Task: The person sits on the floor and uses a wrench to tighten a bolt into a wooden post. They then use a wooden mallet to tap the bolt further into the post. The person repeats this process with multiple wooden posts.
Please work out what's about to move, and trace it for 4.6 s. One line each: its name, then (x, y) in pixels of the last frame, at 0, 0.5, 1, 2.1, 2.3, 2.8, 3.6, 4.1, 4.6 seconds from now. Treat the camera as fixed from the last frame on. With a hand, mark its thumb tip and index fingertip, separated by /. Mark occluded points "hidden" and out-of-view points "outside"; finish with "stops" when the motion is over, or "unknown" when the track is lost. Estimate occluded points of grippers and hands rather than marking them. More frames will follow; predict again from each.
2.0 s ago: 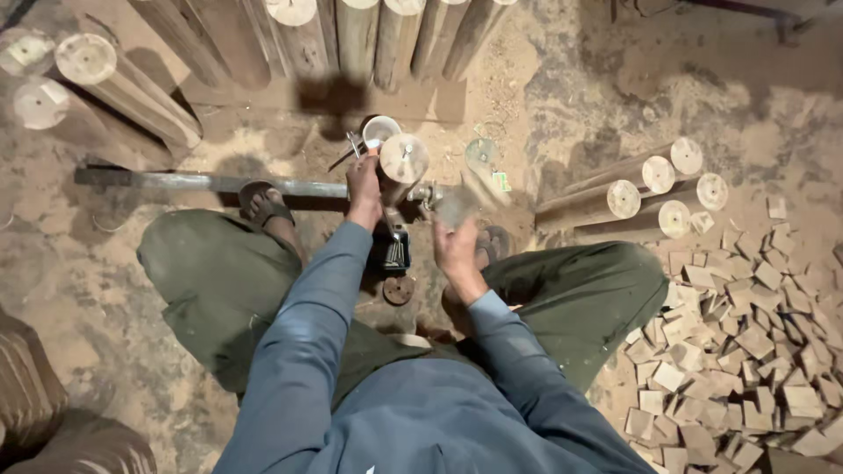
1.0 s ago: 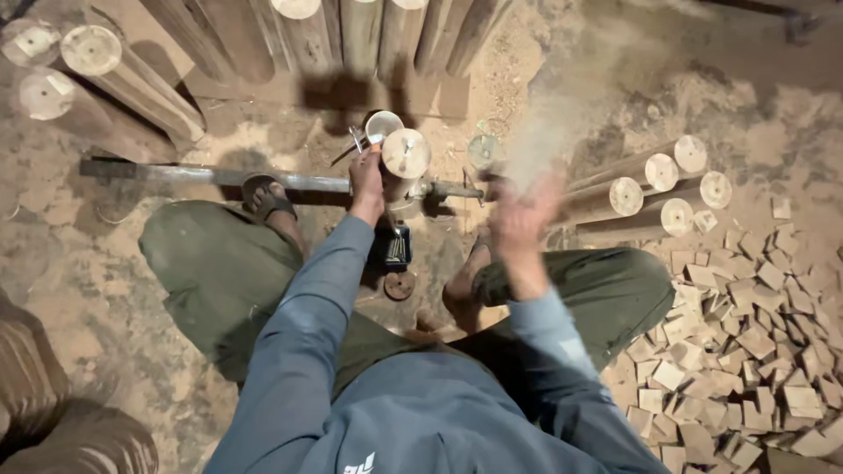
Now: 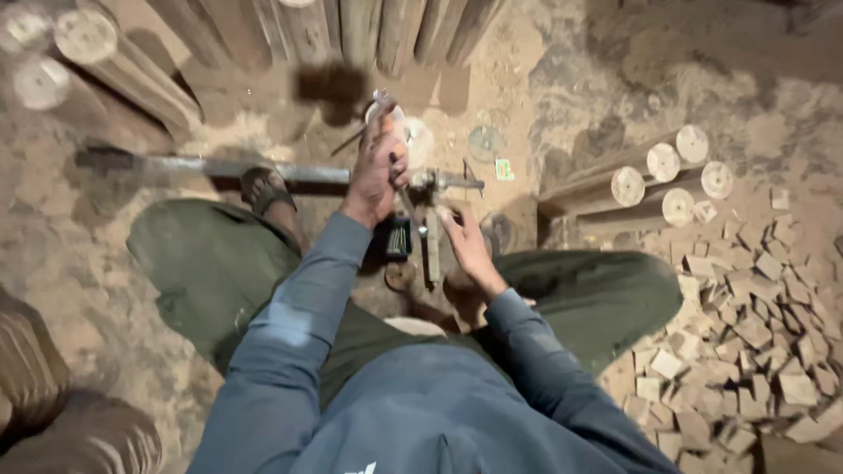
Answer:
small open-end wrench: (383, 116) (397, 148) (413, 154) (414, 171) (414, 174) (414, 176) (422, 176) (413, 171) (416, 171)
long ring wrench: hidden (493, 159) (477, 144) (470, 134) (471, 131) (452, 150) (450, 169) (434, 158) (453, 147)
left hand: (396, 135)/(394, 106) (400, 153)/(407, 158) (417, 161)/(410, 146) (421, 154)/(414, 132) (421, 153)/(415, 134) (422, 148)/(418, 133) (433, 143)/(411, 137) (384, 139)/(413, 144) (384, 136)/(416, 133)
right hand: (448, 220)/(448, 206) (486, 123)/(476, 122) (458, 112)/(449, 114) (423, 122)/(423, 128) (420, 124)/(420, 125) (431, 136)/(427, 121) (458, 171)/(439, 153) (447, 171)/(441, 161) (459, 147)/(461, 145)

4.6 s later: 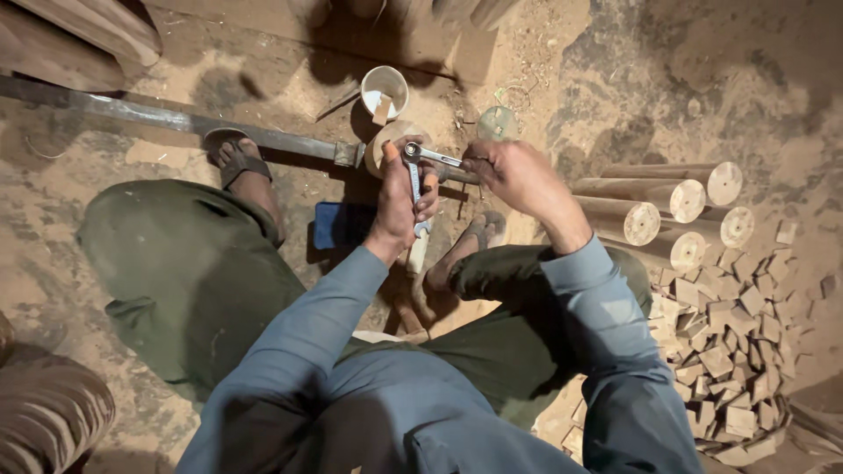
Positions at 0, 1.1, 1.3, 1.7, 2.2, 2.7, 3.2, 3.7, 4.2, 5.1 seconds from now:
small open-end wrench: (416, 191) (417, 193) (419, 194) (412, 187) (417, 184) (419, 207) (406, 199) (397, 200) (391, 192) (429, 190)
long ring wrench: (464, 165) (469, 139) (469, 139) (461, 142) (445, 157) (471, 129) (472, 139) (471, 157) stops
left hand: (383, 148)/(423, 142) (407, 154)/(415, 140) (418, 161)/(413, 138) (426, 174)/(400, 145) (431, 184)/(413, 151) (422, 172)/(402, 140) (427, 161)/(423, 140) (427, 162)/(426, 141) (421, 165)/(424, 136) (428, 154)/(420, 138)
right hand: (471, 166)/(474, 162) (449, 145)/(451, 143) (449, 145)/(450, 141) (439, 150)/(436, 134) (430, 163)/(429, 155) (453, 133)/(462, 135) (466, 134)/(457, 143) (465, 152)/(462, 160) (470, 150)/(468, 157) (464, 153)/(456, 146)

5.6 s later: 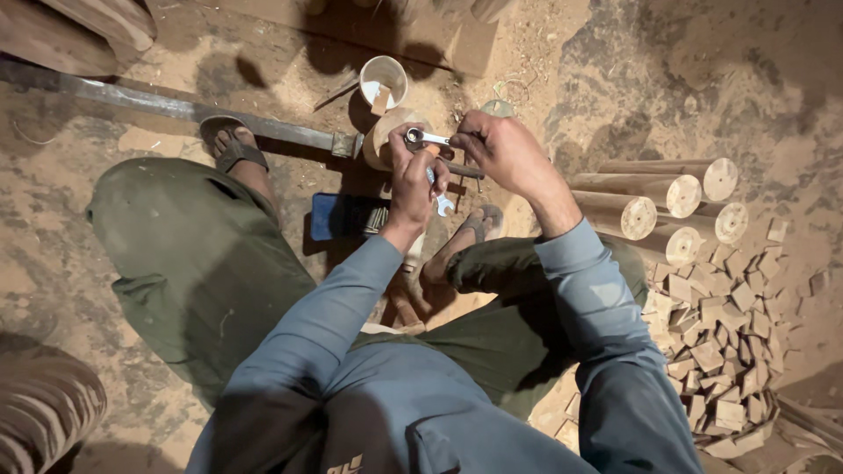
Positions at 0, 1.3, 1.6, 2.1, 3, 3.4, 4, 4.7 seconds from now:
long ring wrench: (470, 145) (454, 178) (462, 161) (445, 183) (453, 185) (459, 182) (425, 197) (476, 111)
metal bolt with nuts: (414, 136) (407, 132) (404, 130) (397, 133) (419, 129) (419, 123) (414, 136) (419, 131)
left hand: (431, 150)/(422, 129) (440, 134)/(421, 125) (440, 133)/(417, 123) (431, 129)/(407, 124) (416, 212)/(400, 196) (409, 166)/(377, 126) (441, 121)/(428, 121) (428, 119)/(416, 117)
right hand: (460, 142)/(464, 143) (469, 191)/(459, 182) (478, 167)/(463, 162) (461, 191)/(449, 174) (464, 194)/(457, 179) (480, 191)/(478, 186) (401, 268)/(395, 257) (510, 60)/(497, 54)

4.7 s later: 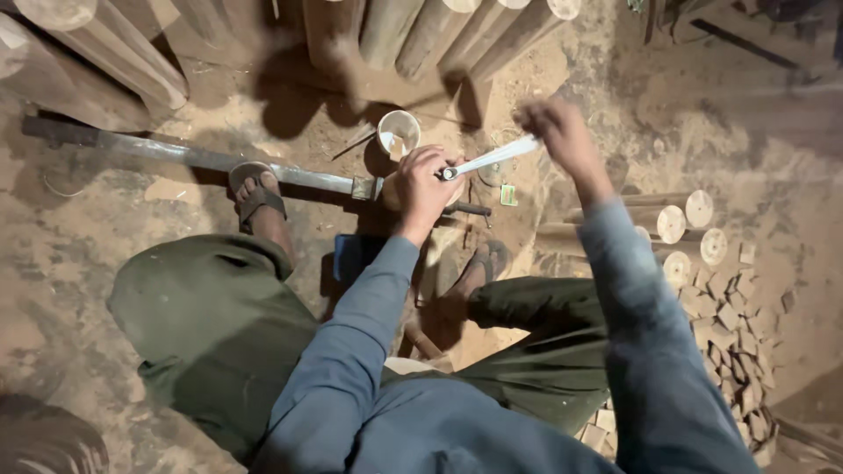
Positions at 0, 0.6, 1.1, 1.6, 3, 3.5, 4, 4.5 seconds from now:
long ring wrench: (501, 154) (461, 120) (390, 184) (475, 224) (475, 148) (459, 185) (443, 222) (492, 180)
left hand: (459, 163)/(449, 162) (467, 164)/(449, 156) (465, 171)/(448, 160) (465, 175)/(451, 162) (381, 157)/(394, 143) (387, 156)/(399, 145) (401, 154)/(407, 146) (389, 166)/(400, 155)
right hand: (531, 111)/(519, 106) (449, 46)/(441, 30) (301, 175)/(287, 156) (486, 257)/(481, 230) (503, 87)/(495, 76) (322, 120)/(286, 97) (431, 275)/(414, 253) (552, 142)/(513, 133)

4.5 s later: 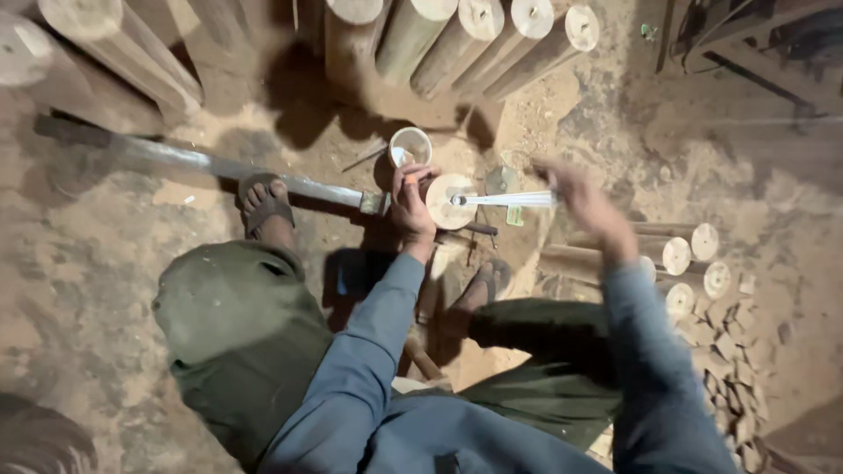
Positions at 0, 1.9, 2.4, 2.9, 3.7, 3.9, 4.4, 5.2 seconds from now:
long ring wrench: (511, 200) (421, 193) (466, 235) (471, 199) (479, 141) (491, 150) (512, 217) (578, 206)
metal bolt with nuts: (460, 200) (465, 195) (462, 193) (462, 195) (461, 198) (460, 201) (461, 206) (475, 212)
left hand: (409, 180)/(421, 169) (421, 178)/(426, 171) (421, 174)/(425, 167) (413, 176)/(421, 167) (422, 175)/(432, 169) (418, 176)/(430, 169) (417, 181)/(428, 175) (445, 195)/(450, 185)
right hand: (574, 167)/(534, 156) (329, 174)/(300, 156) (458, 291)/(452, 264) unknown

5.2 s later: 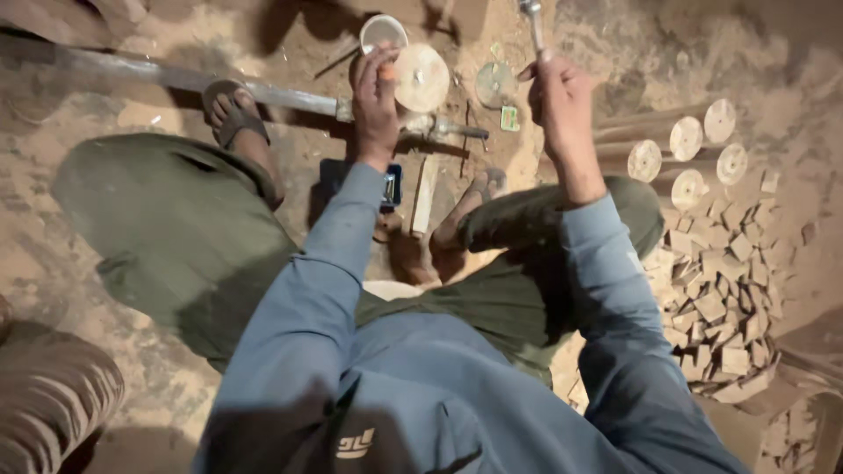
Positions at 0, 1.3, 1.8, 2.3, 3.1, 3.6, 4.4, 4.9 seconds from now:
small open-end wrench: (375, 186) (375, 186) (375, 186) (375, 186) (375, 186) (375, 186) (375, 186) (398, 170)
long ring wrench: (540, 53) hidden (526, 74) (468, 77) (465, 86) (415, 130) (526, 82) (559, 113)
metal bolt with nuts: (420, 78) (420, 78) (420, 78) (406, 70) (408, 81) (398, 72) (416, 74) (416, 74)
left hand: (390, 64)/(398, 54) (422, 134)/(427, 76) (358, 99)/(327, 18) (426, 116)/(360, 32) (428, 107)/(374, 41) (422, 96)/(370, 47) (394, 131)/(360, 101) (399, 180)/(393, 172)
right hand: (558, 48)/(534, 76) (562, 71)/(537, 92) (531, 85)/(514, 103) (445, 78)/(461, 82) (473, 88)/(483, 102) (417, 143)/(415, 165) (493, 120)/(466, 141) (552, 130)/(529, 151)

